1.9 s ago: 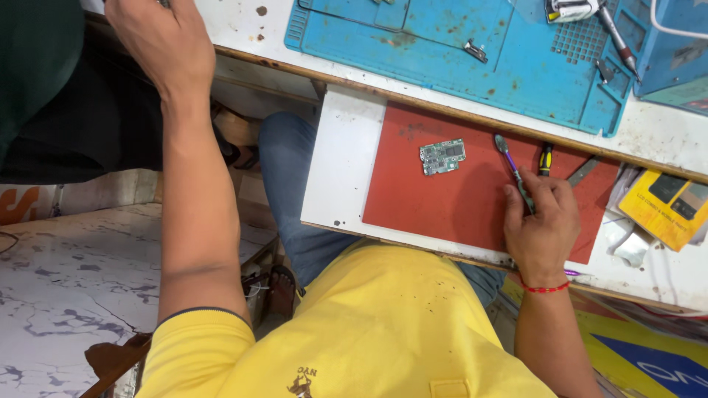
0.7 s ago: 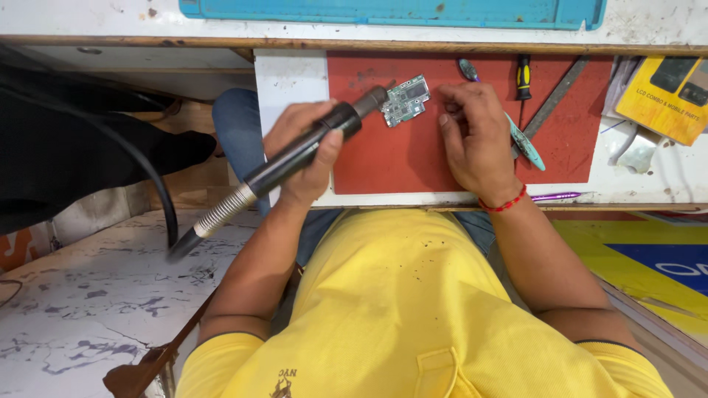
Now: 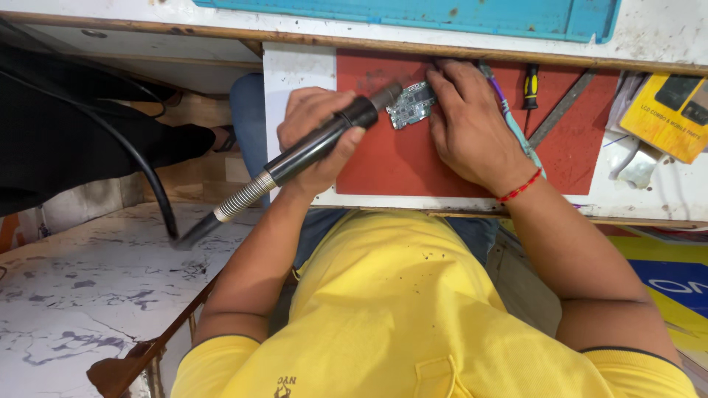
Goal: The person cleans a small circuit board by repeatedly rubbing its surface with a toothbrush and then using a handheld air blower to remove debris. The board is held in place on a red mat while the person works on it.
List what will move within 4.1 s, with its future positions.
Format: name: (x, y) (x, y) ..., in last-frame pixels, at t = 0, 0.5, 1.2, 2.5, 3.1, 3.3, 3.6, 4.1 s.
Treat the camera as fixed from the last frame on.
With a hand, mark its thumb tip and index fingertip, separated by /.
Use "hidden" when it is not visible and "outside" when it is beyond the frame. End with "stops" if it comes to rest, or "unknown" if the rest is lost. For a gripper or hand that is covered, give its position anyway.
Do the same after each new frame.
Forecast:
black handheld hot air blower: (310, 149) (305, 154) (316, 162) (309, 152) (314, 164) (317, 163) (311, 160) (312, 146)
right hand: (435, 112)/(430, 69) (427, 112)/(422, 79) (428, 110)/(426, 77) (429, 111)/(425, 80) (430, 111)/(423, 78) (429, 111)/(424, 78) (431, 114)/(424, 81) (489, 327)/(498, 330)

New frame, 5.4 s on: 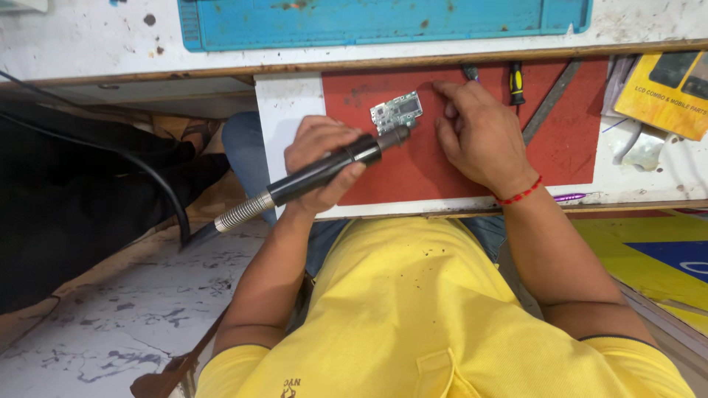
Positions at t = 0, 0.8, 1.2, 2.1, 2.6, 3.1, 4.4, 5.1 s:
black handheld hot air blower: (314, 176) (307, 168) (300, 168) (317, 177) (300, 171) (302, 167) (319, 176) (313, 177)
right hand: (444, 123)/(438, 91) (426, 118)/(417, 89) stops

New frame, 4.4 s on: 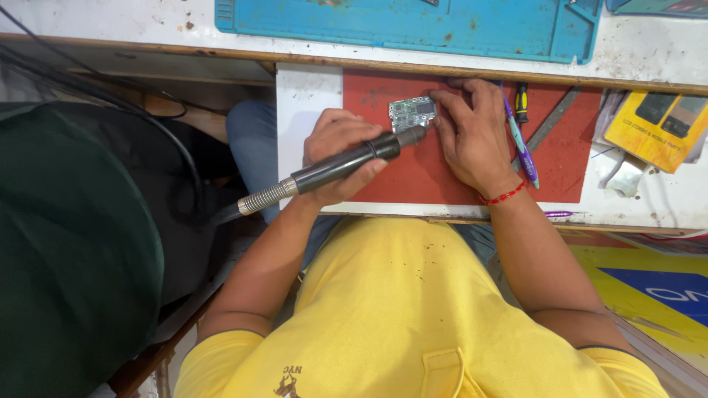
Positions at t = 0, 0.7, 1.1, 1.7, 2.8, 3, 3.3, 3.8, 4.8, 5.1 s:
black handheld hot air blower: (335, 167) (332, 167) (329, 164) (321, 154) (328, 167) (330, 170) (329, 169) (323, 160) (322, 154) (319, 162)
left hand: (379, 155)/(370, 126) (379, 156)/(367, 123) (378, 162)/(368, 126) (372, 154)/(365, 122) (374, 157)/(362, 125) (379, 160)/(366, 128) (379, 158)/(367, 128) (373, 152)/(360, 122) (374, 146)/(359, 115) (375, 158)/(364, 129)

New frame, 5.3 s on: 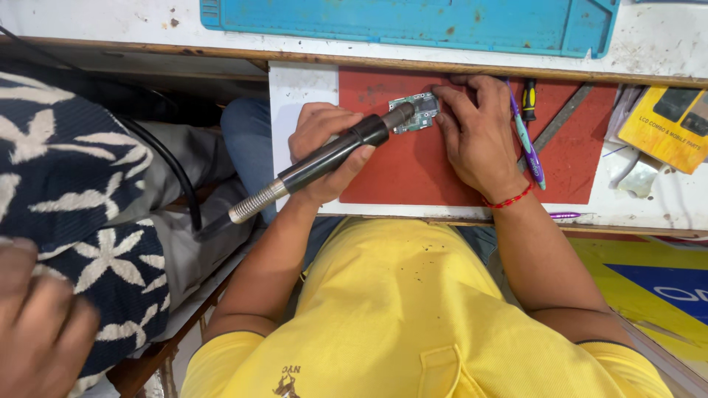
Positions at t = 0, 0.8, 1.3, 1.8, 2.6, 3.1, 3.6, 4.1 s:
black handheld hot air blower: (322, 159) (336, 166) (326, 168) (341, 166) (333, 159) (340, 166) (335, 161) (345, 161)
small green circuit board: (414, 113) (417, 116) (422, 125) (424, 120) (425, 124) (425, 131) (429, 126) (429, 119)
left hand: (373, 153)/(361, 124) (381, 165)/(374, 136) (373, 167)/(365, 139) (386, 164)/(380, 134) (384, 159)/(375, 126) (388, 162)/(381, 132) (387, 159)/(376, 128) (396, 158)/(389, 120)
right hand: (437, 117)/(435, 90) (441, 121)/(442, 96) (445, 130)/(445, 107) (448, 128)/(445, 100) (448, 130)/(446, 100) (448, 133)/(449, 103) stops

